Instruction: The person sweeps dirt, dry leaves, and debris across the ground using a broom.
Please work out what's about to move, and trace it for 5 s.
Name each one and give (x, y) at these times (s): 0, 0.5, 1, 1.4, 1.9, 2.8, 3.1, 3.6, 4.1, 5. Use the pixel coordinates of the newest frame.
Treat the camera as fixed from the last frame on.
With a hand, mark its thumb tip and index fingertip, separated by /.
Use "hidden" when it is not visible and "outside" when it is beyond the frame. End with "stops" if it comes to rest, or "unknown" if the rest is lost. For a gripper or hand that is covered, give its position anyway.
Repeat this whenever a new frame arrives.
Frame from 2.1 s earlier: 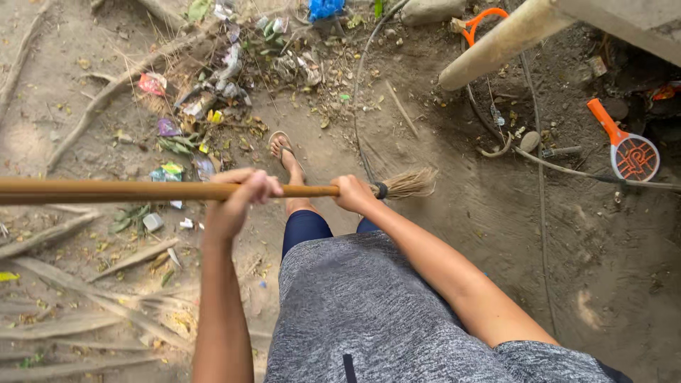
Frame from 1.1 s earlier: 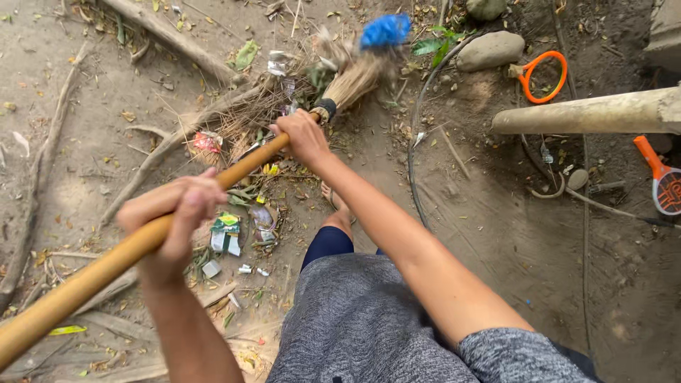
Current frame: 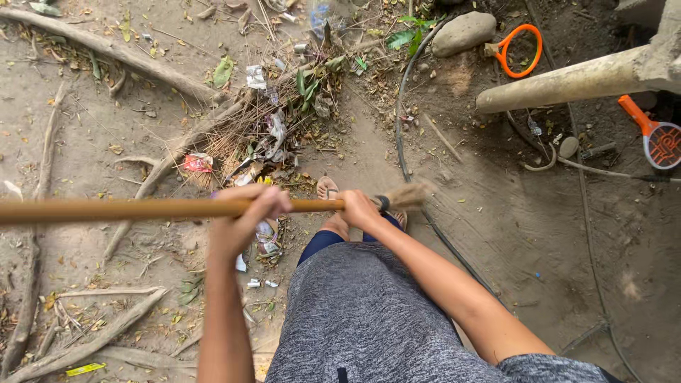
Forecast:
long-handled wooden stick broom: (298, 205) (265, 164) (311, 108) (349, 79) (280, 42) (255, 58) (218, 20) (353, 166) (278, 135) (143, 66)
left hand: (278, 189)/(287, 201) (222, 180)/(229, 207) (286, 90)/(299, 108) (347, 18)/(354, 43) outside outside/(228, 14) outside (433, 202)/(414, 206) (232, 133)/(230, 171) outside/(24, 70)
right hand: (337, 209)/(336, 206) (291, 133)/(303, 137) (327, 94)/(337, 100) (364, 87)/(371, 93) (303, 54)/(315, 60) (291, 68)/(300, 74) (265, 31)/(275, 43) (406, 234)/(406, 231) (300, 122)/(303, 125) (190, 62)/(203, 70)

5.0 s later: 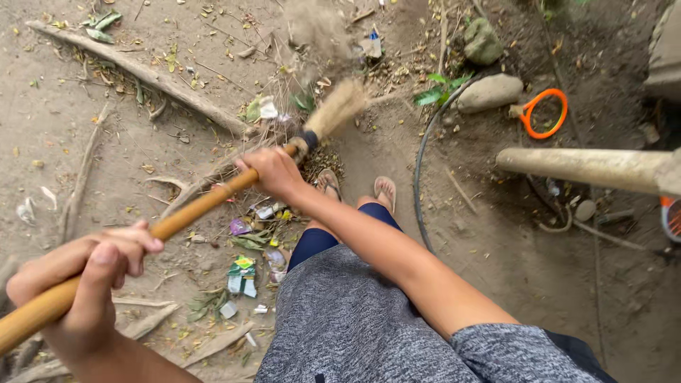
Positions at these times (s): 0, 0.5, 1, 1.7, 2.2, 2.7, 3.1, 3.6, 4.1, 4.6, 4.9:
long-handled wooden stick broom: (208, 201) (298, 202) (472, 378) (420, 339) (383, 285) (455, 340) (416, 248) (613, 367) (531, 308) outside (453, 372)
left hand: (111, 240)/(135, 269) (286, 229)/(302, 242) outside outside (388, 354)/(395, 347) outside (429, 305)/(441, 298) outside (586, 368)/(596, 360) outside outside
right hand: (239, 166)/(248, 170) (292, 169)/(303, 165) (445, 328)/(438, 326) (403, 258)/(394, 256) (361, 227)/(356, 223) (419, 276)/(416, 273) (385, 193)/(376, 190) (548, 324)/(534, 315) (471, 261)/(463, 261) (488, 348)/(486, 345) (409, 318)/(404, 314)

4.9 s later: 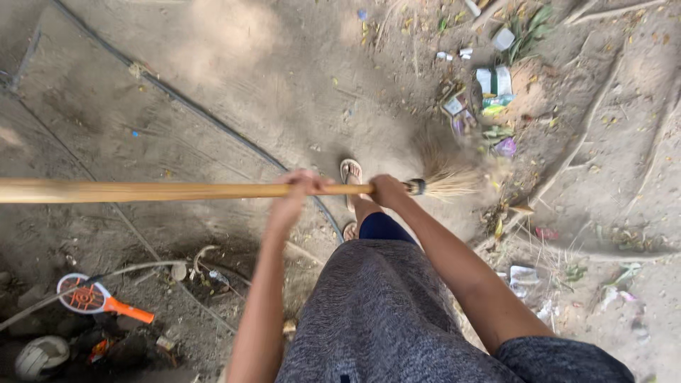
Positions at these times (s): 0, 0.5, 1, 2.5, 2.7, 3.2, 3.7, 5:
long-handled wooden stick broom: (328, 189) (219, 153) (29, 46) outside outside outside outside outside
left hand: (311, 173)/(317, 191) (176, 151)/(184, 166) outside outside outside outside outside outside
right hand: (369, 196)/(372, 195) (248, 150)/(250, 145) (142, 75)/(130, 70) outside outside outside outside outside

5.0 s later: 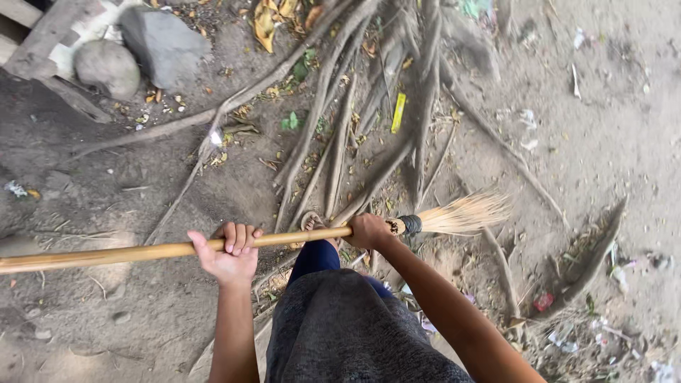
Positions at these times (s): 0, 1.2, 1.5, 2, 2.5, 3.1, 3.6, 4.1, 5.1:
long-handled wooden stick broom: (293, 237) outside outside outside outside outside outside outside outside
left hand: (181, 233)/(224, 247) outside outside outside outside outside outside outside outside
right hand: (341, 236)/(351, 232) outside (301, 5)/(301, 9) outside outside outside outside outside (293, 6)/(292, 8)

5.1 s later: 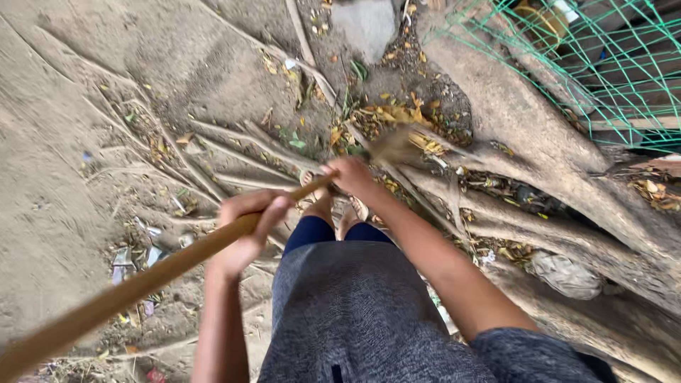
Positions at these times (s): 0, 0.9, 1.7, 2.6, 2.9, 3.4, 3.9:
long-handled wooden stick broom: (300, 194) (263, 186) (250, 165) (262, 128) (360, 112) (336, 102) (303, 129)
left hand: (284, 204)/(287, 209) (188, 161)/(205, 169) (213, 155)/(221, 170) (200, 117)/(210, 138) (355, 75)/(359, 86) (312, 75)/(320, 89) (278, 116)/(282, 125)
right hand: (327, 175)/(326, 174) (321, 189)/(315, 182) (289, 147)/(296, 148) (314, 118)/(316, 115) (388, 119)/(394, 121) (366, 91)/(369, 96) (334, 106)/(330, 109)

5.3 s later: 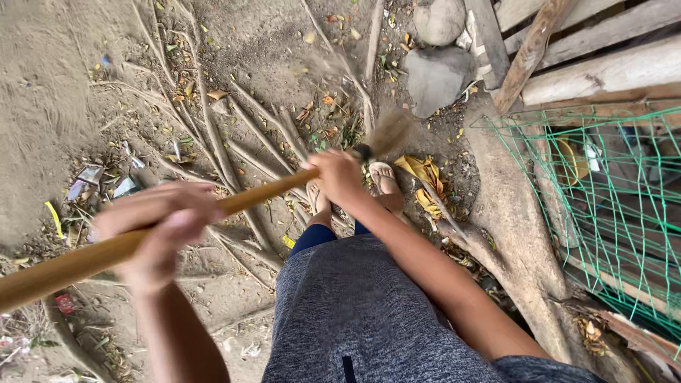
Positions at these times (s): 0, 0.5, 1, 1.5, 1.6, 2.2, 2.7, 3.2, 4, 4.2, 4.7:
long-handled wooden stick broom: (261, 194) (259, 196) (309, 209) (386, 190) (398, 183) (421, 194) (394, 172) (336, 133) (323, 75) (338, 55) (385, 54)
left hand: (180, 204)/(199, 226) (214, 219)/(223, 231) (294, 219)/(298, 220) (399, 193)/(403, 195) (423, 186)/(426, 182) (468, 211)/(469, 215) (447, 186)/(447, 196) (329, 138)/(336, 150) (301, 44)/(307, 56) (325, 19)/(328, 43) (370, 1)/(392, 25)
right hand: (313, 175)/(313, 172) (296, 166)/(306, 175) (331, 190)/(337, 196) (408, 181)/(409, 181) (406, 166)/(412, 171) (408, 171)/(420, 173) (378, 133)/(387, 141) (339, 99)/(351, 103) (334, 52)/(342, 56) (349, 38)/(361, 43) (387, 45)/(399, 44)

